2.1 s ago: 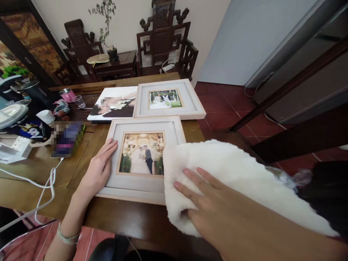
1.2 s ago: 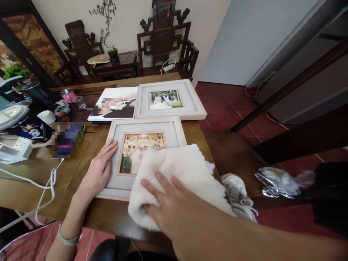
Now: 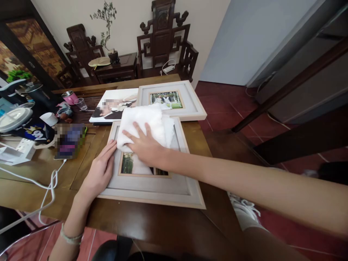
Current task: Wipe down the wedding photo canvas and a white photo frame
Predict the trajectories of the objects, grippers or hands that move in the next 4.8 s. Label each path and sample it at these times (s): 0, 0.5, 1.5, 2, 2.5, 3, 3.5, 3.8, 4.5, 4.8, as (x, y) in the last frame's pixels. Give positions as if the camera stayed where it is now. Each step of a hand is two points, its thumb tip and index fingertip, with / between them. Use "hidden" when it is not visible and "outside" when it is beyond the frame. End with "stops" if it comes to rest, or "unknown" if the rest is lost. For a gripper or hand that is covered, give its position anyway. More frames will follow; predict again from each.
white fluffy cleaning cloth: (145, 129) (149, 157) (166, 163) (176, 167) (202, 129) (134, 121) (180, 153) (223, 182) (187, 160) (172, 166)
right hand: (140, 150)/(127, 147) (146, 181)/(127, 180) unknown

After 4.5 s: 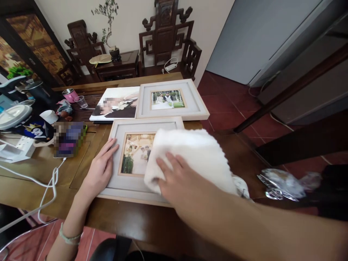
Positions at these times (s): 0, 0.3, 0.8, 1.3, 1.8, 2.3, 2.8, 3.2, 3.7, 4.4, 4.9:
white fluffy cleaning cloth: (189, 161) (174, 167) (173, 147) (161, 138) (149, 184) (136, 137) (182, 169) (164, 129) (190, 176) (186, 185) (165, 128)
left hand: (113, 157)/(121, 146) (113, 157)/(122, 146) (115, 156)/(122, 145) (115, 156)/(122, 145) (114, 154)/(120, 142) (104, 159)/(102, 134) (115, 157)/(118, 142) (115, 158)/(121, 143) (116, 157)/(121, 145) (114, 158)/(122, 145) (113, 158)/(121, 145)
right hand: (164, 190)/(155, 180) (162, 196)/(145, 183) (159, 175)/(149, 171) (152, 159)/(138, 156) (131, 216)/(123, 209) (116, 159)/(114, 154) (160, 202)/(154, 204) (153, 150)/(144, 146) (166, 204)/(161, 208) (157, 223)/(154, 215) (156, 151)/(144, 147)

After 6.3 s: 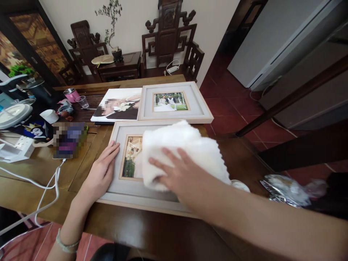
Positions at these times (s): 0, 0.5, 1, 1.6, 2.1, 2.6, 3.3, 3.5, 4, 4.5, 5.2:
white fluffy cleaning cloth: (182, 156) (195, 169) (157, 127) (215, 202) (200, 165) (149, 181) (187, 127) (138, 125) (192, 120) (218, 189) (190, 192)
left hand: (115, 160)/(122, 147) (115, 159)/(123, 147) (116, 159)/(115, 140) (119, 160)/(121, 147) (115, 159)/(121, 145) (115, 157)/(117, 143) (118, 161)/(124, 149) stops
right hand: (179, 189)/(155, 181) (169, 201)/(164, 190) (144, 151)/(131, 142) (186, 238)/(176, 241) (176, 197)/(163, 190) (134, 222)/(130, 213) (179, 146)/(164, 141) (138, 145)/(127, 144) (191, 132)/(179, 140) (195, 234)/(188, 235) (163, 242)/(152, 222)

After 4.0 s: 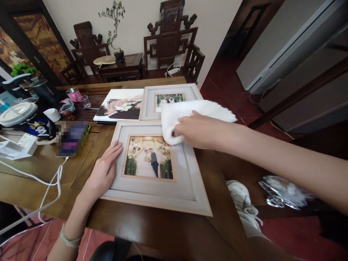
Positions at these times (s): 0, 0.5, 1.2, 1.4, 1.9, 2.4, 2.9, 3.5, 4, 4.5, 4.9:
white fluffy cleaning cloth: (193, 120) (217, 186) (190, 189) (173, 159) (163, 177) (143, 126) (151, 178) (151, 139) (182, 154) (187, 177) (159, 142)
left hand: (117, 159)/(125, 147) (117, 158)/(126, 147) (118, 158)/(127, 146) (118, 159)/(127, 147) (118, 158)/(127, 147) (115, 157)/(110, 135) (119, 157)/(118, 139) (119, 157)/(124, 144) (122, 160)/(126, 147) stops
right hand: (192, 131)/(180, 140) (195, 228)/(188, 229) (165, 236)/(154, 217) (158, 185)/(142, 174) (152, 219)/(137, 204) (127, 147)/(122, 139) (142, 225)/(130, 213) (145, 161)/(133, 157) (180, 182)/(156, 175) (165, 213)/(155, 204) (152, 163)/(138, 159)

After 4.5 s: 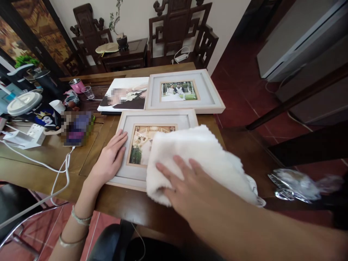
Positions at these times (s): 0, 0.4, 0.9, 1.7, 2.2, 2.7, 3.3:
white fluffy cleaning cloth: (193, 165) (164, 130) (154, 175) (188, 169) (160, 115) (213, 166) (154, 163)
left hand: (126, 148)/(131, 137) (127, 149)/(131, 137) (125, 148)/(131, 136) (124, 146)/(131, 135) (122, 145)/(127, 131) (123, 145)/(124, 130) (123, 145)/(129, 136)
right hand: (170, 199)/(160, 191) (157, 151)/(142, 148) (145, 222)/(128, 202) (176, 211)/(158, 197) (152, 140)/(140, 132) (193, 192)/(174, 194) (140, 197)/(133, 186)

